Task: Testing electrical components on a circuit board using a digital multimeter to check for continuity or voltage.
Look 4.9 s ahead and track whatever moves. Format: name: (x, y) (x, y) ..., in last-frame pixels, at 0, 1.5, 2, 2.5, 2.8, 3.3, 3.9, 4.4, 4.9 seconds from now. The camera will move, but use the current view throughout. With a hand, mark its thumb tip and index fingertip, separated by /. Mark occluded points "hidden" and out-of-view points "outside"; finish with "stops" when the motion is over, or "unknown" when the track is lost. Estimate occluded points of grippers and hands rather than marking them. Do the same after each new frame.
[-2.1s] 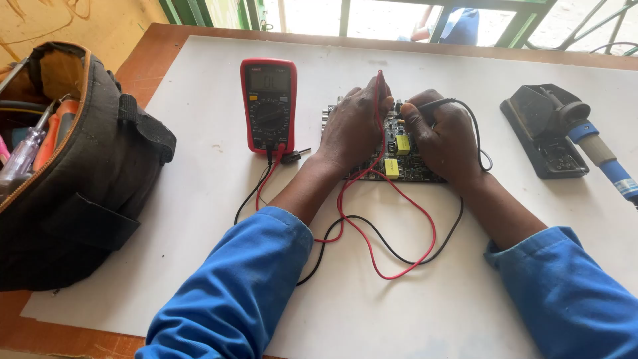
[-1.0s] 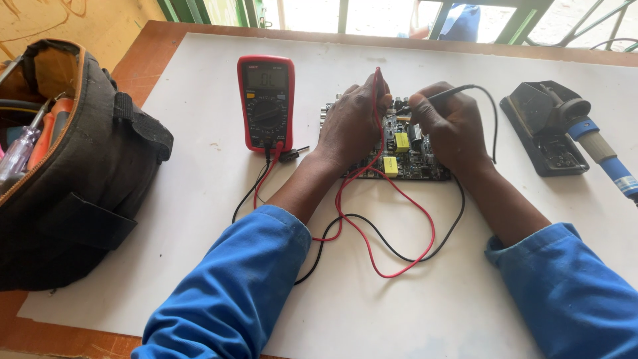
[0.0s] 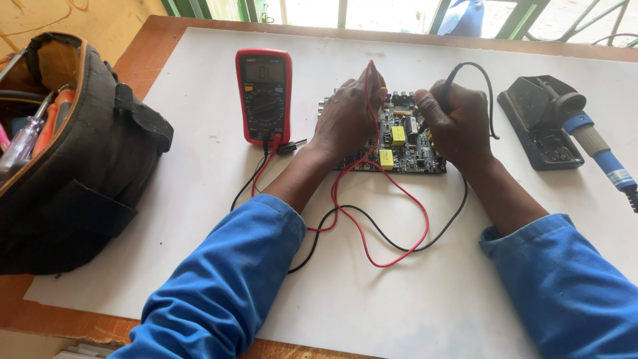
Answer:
red multimeter test probe with lead: (373, 78) (412, 105) (395, 103) (390, 109) stops
left hand: (383, 89)/(380, 93) (423, 121)/(419, 120) (413, 109)/(406, 118) (408, 114)/(403, 120) (407, 115)/(403, 121) (407, 112)/(404, 122) stops
right hand: (418, 93)/(428, 114) (421, 83)/(421, 107) (421, 82)/(421, 109) (429, 79)/(425, 104) (430, 85)/(425, 102) (431, 89)/(423, 102) (428, 91)/(424, 103) (420, 93)/(420, 106) (431, 81)/(432, 105)

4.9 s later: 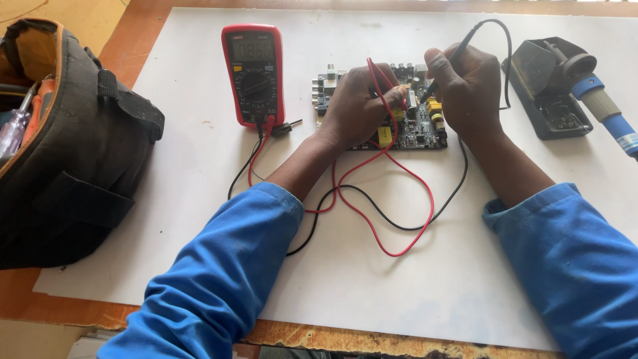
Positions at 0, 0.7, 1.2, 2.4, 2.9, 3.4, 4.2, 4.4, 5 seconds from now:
black multimeter test probe with lead: (450, 62) (458, 83) (457, 90) (454, 86) (458, 84) stops
right hand: (430, 50)/(431, 77) (440, 67)/(432, 100) (435, 73)/(429, 101) (427, 78)/(425, 104) (437, 70)/(434, 100) (437, 70)/(437, 98) (439, 67)/(433, 96) stops

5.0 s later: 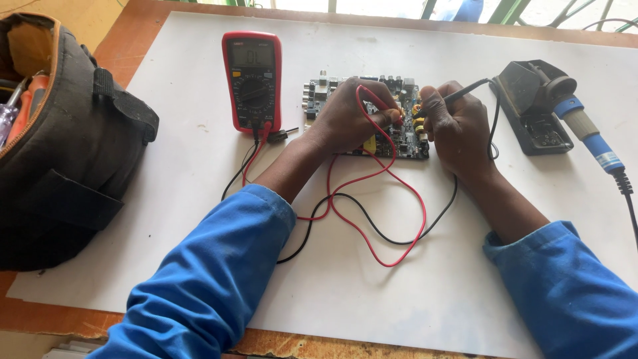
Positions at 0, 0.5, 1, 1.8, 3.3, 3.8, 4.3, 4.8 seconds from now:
black multimeter test probe with lead: (454, 97) (451, 99) (447, 101) (441, 92) (441, 92) (445, 93) stops
left hand: (403, 111)/(401, 111) (396, 102)/(392, 107) (398, 99)/(389, 105) (402, 95)/(395, 100) (402, 113)/(404, 112) (403, 113)/(404, 113) (401, 116)/(404, 112) (397, 101)/(394, 104)

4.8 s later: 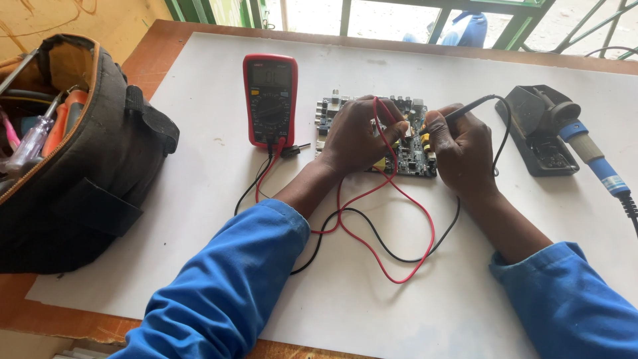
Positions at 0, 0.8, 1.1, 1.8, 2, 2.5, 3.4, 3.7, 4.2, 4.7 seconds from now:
left hand: (406, 121)/(404, 123) (407, 124)/(402, 126) (408, 120)/(408, 122) (414, 133)/(414, 133) (414, 133)/(413, 133) (412, 135)/(413, 133) (411, 135)/(410, 136) (410, 133)/(410, 135) (404, 128)/(401, 130) (412, 121)/(404, 129)

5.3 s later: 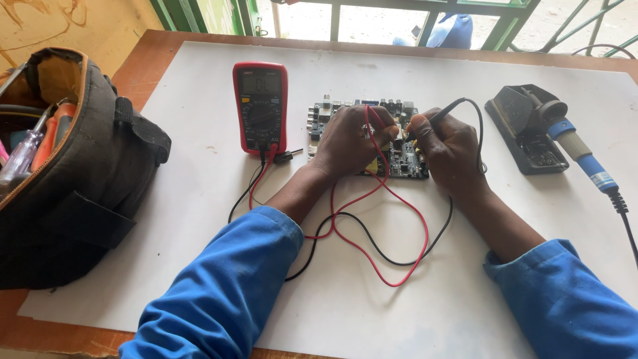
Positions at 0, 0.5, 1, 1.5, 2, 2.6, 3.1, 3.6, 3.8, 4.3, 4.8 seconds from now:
red multimeter test probe with lead: (380, 122) (381, 124) (379, 120) (385, 126) (382, 123) (384, 125) (385, 124) (358, 100) (360, 101) (366, 105) (367, 105)
left hand: (399, 127)/(395, 132) (398, 127)/(393, 134) (397, 122)/(395, 130) (401, 132)/(398, 139) (397, 125)/(393, 132) (397, 128)/(394, 135) (399, 127)/(396, 135) (367, 98)/(369, 105) (371, 102)/(372, 105) (378, 105)/(379, 106) (380, 108)/(379, 112)
right hand: (417, 112)/(409, 130) (416, 114)/(406, 132) (421, 106)/(412, 124) (419, 111)/(410, 130) (420, 108)/(411, 126) (418, 113)/(410, 131) (418, 113)/(409, 131) (432, 106)/(425, 115) (435, 104)/(420, 113) (430, 105)/(418, 112) (427, 107)/(416, 111)

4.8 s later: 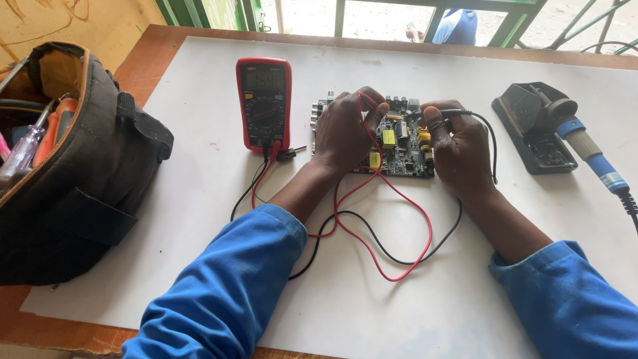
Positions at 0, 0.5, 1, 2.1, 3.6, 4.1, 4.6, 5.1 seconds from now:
red multimeter test probe with lead: (372, 102) (373, 104) (373, 102) (373, 102) (372, 101) (373, 101) (372, 101) (389, 115)
left hand: (385, 104)/(383, 109) (384, 105)/(383, 110) (384, 105)/(383, 111) (385, 105)/(384, 111) (384, 104)/(383, 110) (385, 104)/(382, 110) (384, 104)/(381, 110) (406, 120)/(398, 127)
right hand: (432, 104)/(422, 108) (431, 104)/(421, 110) (429, 104)/(419, 110) (429, 104)/(421, 108) (428, 106)/(417, 111) (429, 107)/(418, 111) (429, 104)/(420, 109) (444, 97)/(433, 121)

